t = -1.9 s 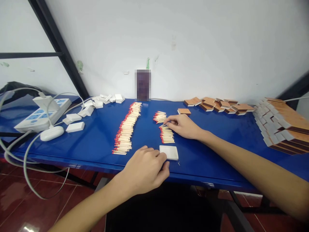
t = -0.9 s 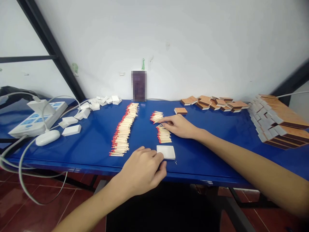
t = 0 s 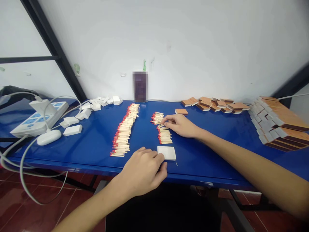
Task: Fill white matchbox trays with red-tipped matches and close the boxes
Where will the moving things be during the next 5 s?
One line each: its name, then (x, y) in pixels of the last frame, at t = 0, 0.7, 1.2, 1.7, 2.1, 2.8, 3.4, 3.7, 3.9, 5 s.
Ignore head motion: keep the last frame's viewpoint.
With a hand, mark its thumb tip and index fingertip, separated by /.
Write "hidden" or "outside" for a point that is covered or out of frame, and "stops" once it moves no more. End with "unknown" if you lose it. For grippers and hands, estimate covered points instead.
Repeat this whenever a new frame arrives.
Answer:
right hand: (164, 124)/(161, 126) (165, 126)/(160, 128) (166, 126)/(157, 127) (164, 127)/(154, 127) (166, 126)/(156, 128) (167, 128)/(163, 131) (164, 124)/(162, 125) (161, 124)/(160, 121) (160, 124)/(159, 122) (163, 126)/(165, 127)

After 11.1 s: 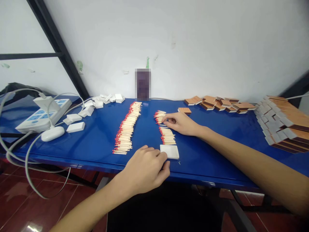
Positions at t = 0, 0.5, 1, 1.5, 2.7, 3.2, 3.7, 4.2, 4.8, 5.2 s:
bunch of red-tipped matches: (168, 136) (168, 136) (168, 136) (168, 136) (166, 134) (166, 134) (166, 132) (165, 131) stops
right hand: (165, 123)/(162, 125) (165, 123)/(161, 125) (165, 124)/(162, 126) (167, 125)/(159, 124) (170, 143)/(163, 125) (168, 144)/(163, 128) (168, 141)/(163, 128) (167, 137)/(163, 128) (167, 134)/(162, 128) (167, 134)/(162, 130)

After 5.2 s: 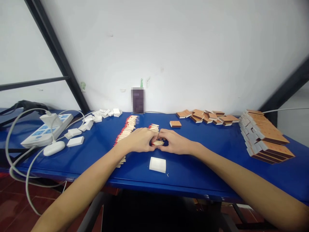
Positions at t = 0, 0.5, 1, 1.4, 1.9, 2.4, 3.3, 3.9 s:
bunch of red-tipped matches: (158, 142) (157, 141) (156, 141) (157, 142) (157, 141) (159, 143) (159, 162) (160, 163)
left hand: (155, 147)/(152, 144) (153, 143)/(153, 142) (154, 142)/(155, 141) (154, 143)/(155, 142) (153, 143)/(154, 143) (153, 144)/(155, 145) (156, 164)/(157, 164) (157, 166)/(159, 163)
right hand: (159, 147)/(154, 143) (157, 144)/(155, 143) (158, 143)/(158, 143) (159, 143)/(156, 142) (159, 143)/(157, 144) (160, 143)/(160, 148) (162, 163)/(164, 168) (166, 164)/(160, 165)

